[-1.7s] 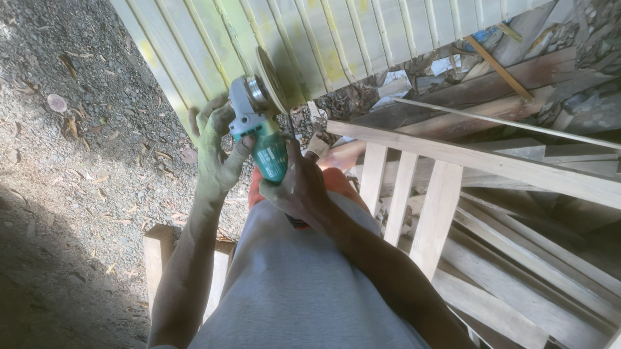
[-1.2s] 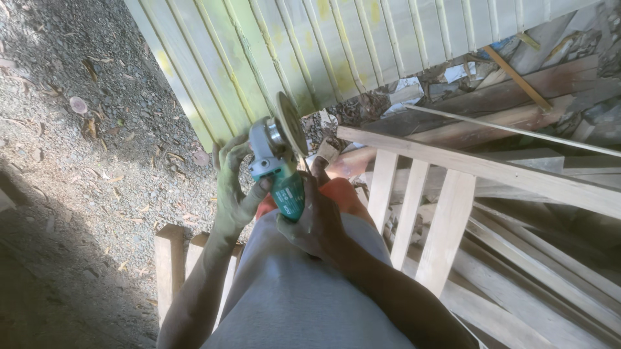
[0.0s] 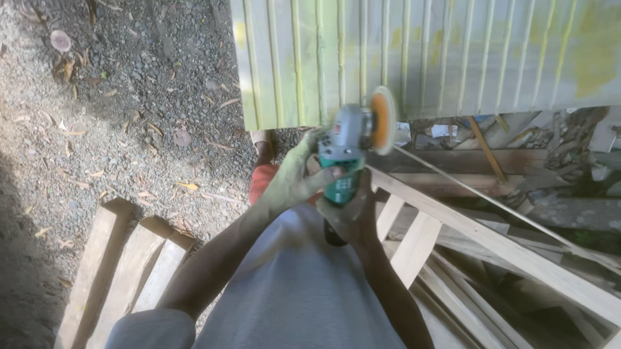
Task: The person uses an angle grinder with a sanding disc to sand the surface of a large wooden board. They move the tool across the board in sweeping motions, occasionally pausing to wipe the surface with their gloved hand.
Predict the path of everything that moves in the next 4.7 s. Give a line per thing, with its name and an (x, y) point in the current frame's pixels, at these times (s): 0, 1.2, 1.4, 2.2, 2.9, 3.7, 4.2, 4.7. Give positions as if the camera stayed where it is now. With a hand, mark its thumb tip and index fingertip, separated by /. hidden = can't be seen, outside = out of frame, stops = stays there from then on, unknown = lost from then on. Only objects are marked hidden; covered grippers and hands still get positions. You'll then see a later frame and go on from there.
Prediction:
green angle grinder with sanding disc: (343, 160) (317, 152) stops
left hand: (339, 175)/(335, 129) (320, 142)/(319, 120) (320, 143)/(318, 119) (322, 146)/(320, 119) (322, 145)/(320, 121) (322, 145)/(313, 116) stops
right hand: (324, 198)/(344, 163) (301, 193)/(322, 170) (301, 194)/(323, 169) stops

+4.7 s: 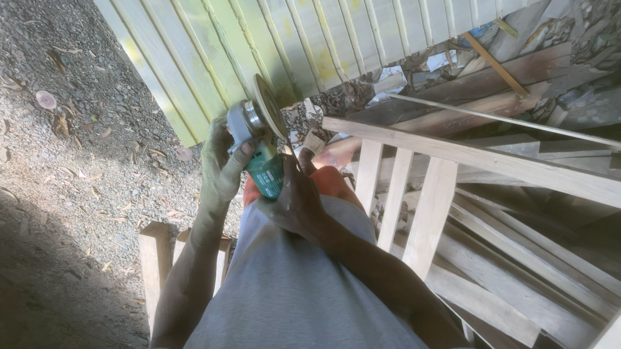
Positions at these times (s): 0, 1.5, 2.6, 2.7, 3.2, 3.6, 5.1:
green angle grinder with sanding disc: (258, 153) (244, 161) (256, 148) (257, 149) (257, 148) (257, 147) (257, 157)
left hand: (249, 145)/(241, 112) (232, 159)/(223, 115) (240, 147)/(237, 111) (239, 146)/(236, 112) (242, 146)/(235, 112) (245, 147)/(237, 114) (247, 158)/(235, 121)

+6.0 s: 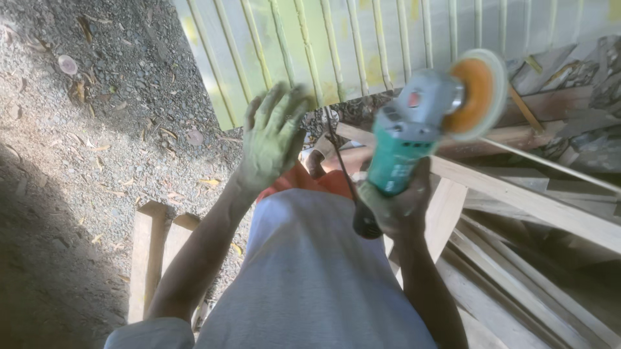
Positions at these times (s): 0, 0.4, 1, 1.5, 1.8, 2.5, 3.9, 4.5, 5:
green angle grinder with sanding disc: (406, 142) (461, 151) (425, 151) (421, 150) (413, 152) (322, 147) (317, 142) (318, 140) (316, 134)
left hand: (301, 132)/(304, 101) (298, 129)/(322, 106) (308, 157)/(307, 127) (347, 150)/(336, 118) (340, 176)/(342, 165) (319, 139)/(307, 99) (313, 129)/(304, 102) (314, 132)/(304, 97) (316, 133)/(305, 95)
right hand: (365, 185)/(394, 149) (411, 179)/(441, 155) (383, 186)/(409, 167) (381, 187)/(403, 167) (374, 188)/(398, 168) (317, 189)/(335, 158) (314, 183)/(331, 156) (313, 183)/(331, 155) (313, 179)/(329, 147)

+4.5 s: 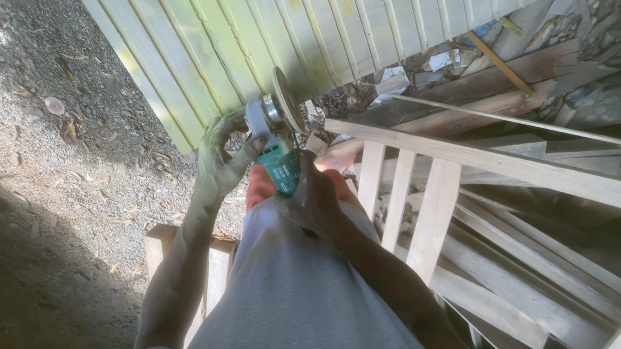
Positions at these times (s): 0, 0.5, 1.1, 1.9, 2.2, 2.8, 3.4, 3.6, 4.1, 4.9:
green angle grinder with sanding disc: (275, 147) (271, 142) (270, 144) (261, 134) (269, 143) (272, 152) (268, 154) (272, 154) (272, 156) (513, 177)
left hand: (264, 142)/(250, 108) (263, 143)/(249, 106) (262, 142)/(249, 105) (260, 145)/(239, 101) (263, 146)/(246, 107) (259, 145)/(247, 114) (255, 143)/(244, 113) (259, 145)/(247, 113) (259, 146)/(249, 115) (293, 151)/(300, 136)
right hand: (280, 191)/(294, 159) (279, 186)/(290, 152) (278, 188)/(291, 153) (267, 184)/(287, 147) (269, 190)/(283, 153) (274, 195)/(296, 153) (274, 197)/(294, 155) (277, 196)/(301, 149) (280, 198)/(300, 153) (446, 205)/(475, 174)

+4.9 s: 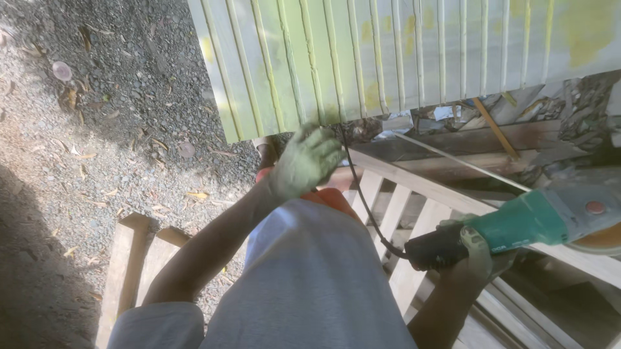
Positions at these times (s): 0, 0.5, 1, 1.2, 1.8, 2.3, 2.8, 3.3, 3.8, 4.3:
green angle grinder with sanding disc: (529, 221) (459, 204) (430, 189) (395, 180) (322, 160) (315, 160) (315, 160) (313, 156) (314, 144) (312, 144)
left hand: (331, 163)/(342, 150) (336, 194)/(343, 183) (329, 138)/(339, 118) (340, 147)/(334, 122) (319, 145)/(307, 106) (315, 148)/(306, 108) (314, 150)/(304, 110) (312, 143)/(300, 104) (311, 134)/(301, 94) (310, 134)/(299, 98)
right hand: (467, 236)/(493, 214) (414, 225)/(445, 202) (390, 223)/(419, 190) (366, 211)/(391, 182) (313, 198)/(331, 173) (311, 200)/(324, 171) (311, 201)/(326, 172) (310, 196)/(325, 167) (307, 184)/(324, 157) (307, 189)/(326, 159)

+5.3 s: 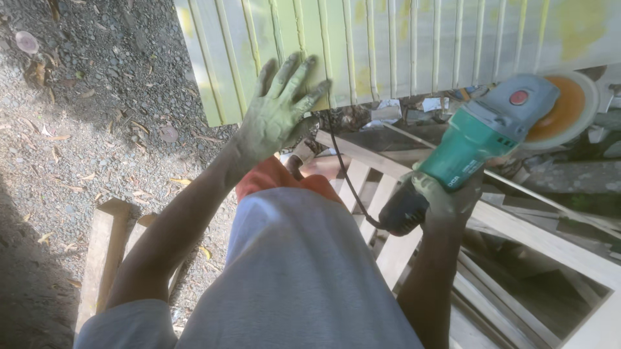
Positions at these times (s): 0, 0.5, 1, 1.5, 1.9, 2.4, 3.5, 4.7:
green angle grinder with sanding disc: (473, 141) (456, 193) (440, 197) (426, 193) (351, 187) (132, 92) outside outside
left hand: (313, 124)/(329, 82) (312, 131)/(327, 98) (364, 232)/(368, 183) (358, 220)/(353, 195) (267, 223)/(270, 191) (77, 145)/(61, 97) outside unknown
right hand: (424, 181)/(452, 145) (404, 211)/(427, 177) (408, 208)/(418, 174) (437, 200)/(424, 169) (380, 208)/(369, 162) (169, 89)/(162, 68) outside outside

